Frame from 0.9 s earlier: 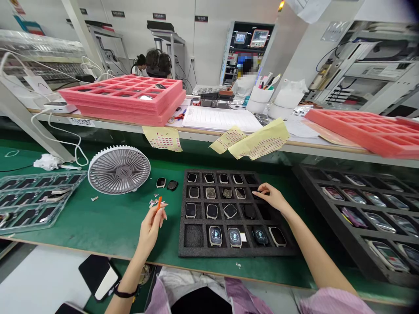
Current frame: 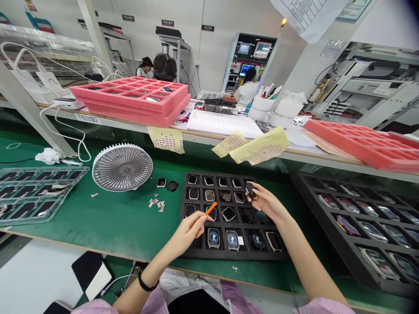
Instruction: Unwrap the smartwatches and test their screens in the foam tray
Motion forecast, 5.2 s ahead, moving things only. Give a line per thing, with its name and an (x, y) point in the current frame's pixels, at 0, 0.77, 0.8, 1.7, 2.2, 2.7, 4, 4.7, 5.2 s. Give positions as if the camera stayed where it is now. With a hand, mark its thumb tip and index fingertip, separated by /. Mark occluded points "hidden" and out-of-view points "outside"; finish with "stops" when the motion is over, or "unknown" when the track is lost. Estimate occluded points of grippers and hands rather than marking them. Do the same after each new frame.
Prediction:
orange pry tool: (210, 209) (223, 214) (223, 214) (197, 202) (156, 203) (168, 203) (220, 213) (177, 201) (163, 202)
black smartwatch: (249, 189) (234, 208) (234, 208) (233, 202) (256, 197) hidden (256, 198) stops
silver smartwatch: (239, 197) (239, 197) (239, 197) (239, 197) (239, 197) (239, 197) (226, 209) (238, 190) (240, 192)
left hand: (205, 217)/(211, 222) (219, 219)/(221, 232) (219, 219)/(221, 233) (201, 209)/(198, 220) (158, 207)/(155, 207) (170, 207)/(168, 207) (216, 218)/(217, 230) (185, 208)/(179, 216) (168, 205)/(165, 209)
right hand: (252, 191)/(246, 184) (227, 197)/(229, 201) (227, 197)/(229, 201) (230, 195)/(230, 195) (252, 189)/(254, 194) (238, 195)/(245, 199) (219, 198)/(221, 204) (237, 187)/(236, 186) (227, 194)/(229, 195)

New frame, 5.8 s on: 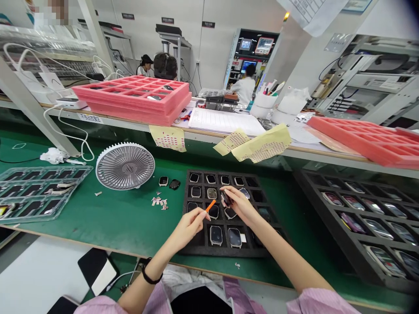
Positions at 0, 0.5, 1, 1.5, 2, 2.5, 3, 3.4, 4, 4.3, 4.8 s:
orange pry tool: (210, 206) (216, 208) (216, 208) (216, 209) (206, 205) (169, 199) (166, 200) (169, 200) (186, 201) (201, 201) (203, 201)
dark smartwatch: (225, 197) (224, 201) (224, 201) (223, 202) (217, 206) (230, 191) (227, 195) stops
left hand: (206, 211)/(208, 221) (212, 214)/(215, 225) (212, 213)/(215, 225) (213, 215)/(218, 225) (212, 211)/(210, 220) (173, 203)/(169, 212) (168, 202)/(166, 209) (171, 204)/(169, 209) (184, 206)/(185, 212) (198, 206)/(200, 215) (202, 207)/(204, 216)
right hand: (225, 190)/(221, 191) (220, 192)/(220, 196) (220, 191)/(220, 195) (218, 193)/(218, 198) (213, 198)/(213, 199) (228, 188)/(226, 187) (233, 198)/(232, 188) (225, 196)/(223, 186) (205, 192)/(210, 189) (205, 186)/(203, 187) (204, 186)/(208, 197)

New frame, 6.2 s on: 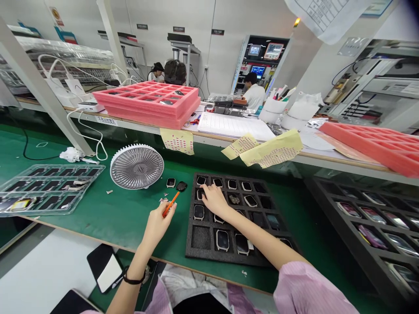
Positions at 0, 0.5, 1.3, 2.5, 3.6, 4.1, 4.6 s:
orange pry tool: (171, 203) (194, 203) (199, 202) (198, 204) (177, 192) (168, 201) (179, 207)
left hand: (176, 205)/(175, 210) (192, 207)/(194, 216) (198, 205)/(200, 216) (197, 207)/(200, 218) (184, 198)/(180, 207) (170, 203)/(170, 206) (182, 209)/(182, 212)
right hand: (203, 195)/(199, 190) (200, 186)/(198, 187) (200, 186)/(202, 190) (199, 188)/(203, 192) (204, 184)/(201, 185) (200, 193)/(198, 192) (199, 212)/(204, 210)

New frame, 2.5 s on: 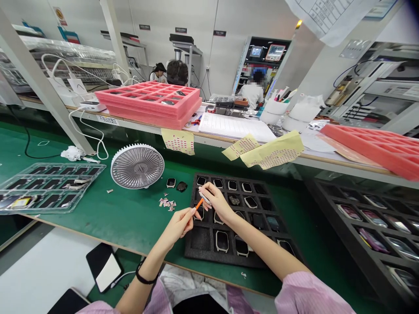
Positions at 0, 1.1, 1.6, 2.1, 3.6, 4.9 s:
orange pry tool: (198, 205) (177, 192) (168, 201) (179, 207) (205, 213) (170, 205)
silver smartwatch: (199, 212) (199, 212) (199, 212) (199, 212) (213, 207) (199, 211)
left hand: (197, 207)/(200, 219) (184, 198)/(180, 207) (170, 204)/(170, 206) (182, 209)/(182, 212) (202, 218)/(206, 228) (172, 207)/(171, 212)
right hand: (199, 188)/(204, 192) (204, 185)/(202, 186) (200, 194)/(198, 193) (199, 212)/(204, 210) (207, 195)/(207, 197) (198, 211)/(195, 208)

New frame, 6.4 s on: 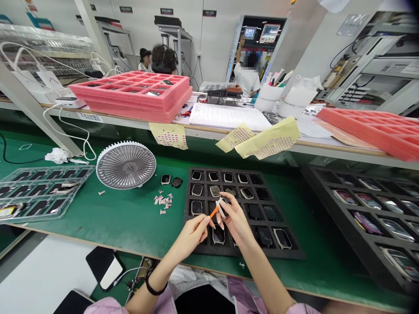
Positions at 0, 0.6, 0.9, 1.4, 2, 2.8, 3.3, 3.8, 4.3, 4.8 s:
orange pry tool: (213, 213) (215, 215) (215, 214) (183, 201) (163, 203) (218, 214) (224, 218) (224, 218) (222, 218) (206, 209)
silver smartwatch: (234, 210) (234, 210) (234, 210) (234, 210) (234, 210) (233, 210) (231, 212) (231, 213) (227, 214) (220, 213)
left hand: (210, 217)/(213, 229) (212, 219)/(215, 232) (213, 218)/(214, 231) (192, 206)/(187, 215) (167, 205)/(166, 209) (213, 218)/(216, 229) (221, 221)/(222, 236) (220, 222)/(222, 237) (219, 222)/(221, 237) (213, 212)/(207, 222)
right hand: (220, 202)/(219, 197) (219, 198)/(220, 203) (216, 199)/(217, 208) (220, 199)/(218, 198) (234, 203)/(236, 204) (233, 202)/(229, 200) (227, 200)/(227, 206) (227, 200)/(227, 207) (224, 203)/(221, 206) (223, 204)/(221, 202)

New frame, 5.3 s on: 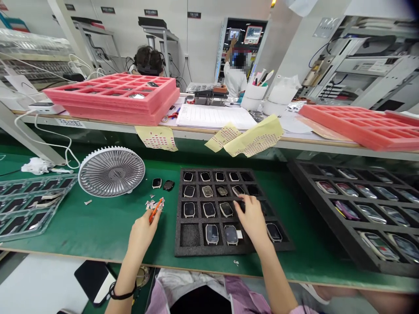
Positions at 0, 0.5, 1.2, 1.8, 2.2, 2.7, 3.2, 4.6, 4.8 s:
orange pry tool: (156, 208) (182, 206) (220, 214) (220, 217) (220, 218) (195, 210) (157, 209) (226, 219) (226, 219)
black smartwatch: (243, 207) (241, 205) (230, 211) (228, 212) (224, 214) (234, 207) (246, 208) stops
black smartwatch: (261, 208) (261, 208) (261, 208) (261, 208) (261, 208) (261, 208) (262, 205) (235, 214) (234, 215)
left hand: (158, 212)/(158, 217) (185, 211)/(186, 216) (217, 219)/(220, 231) (216, 221)/(220, 234) (217, 223)/(220, 236) (199, 212)/(194, 223) (158, 211)/(157, 214) (222, 223)/(224, 237) (222, 224)/(225, 238)
right hand: (236, 202)/(235, 199) (238, 204)/(237, 201) (226, 199)/(225, 203) (224, 200)/(223, 204) (219, 202)/(216, 205) (232, 201)/(231, 199) (257, 201)/(255, 201) (230, 201)/(231, 206) (229, 202)/(230, 207)

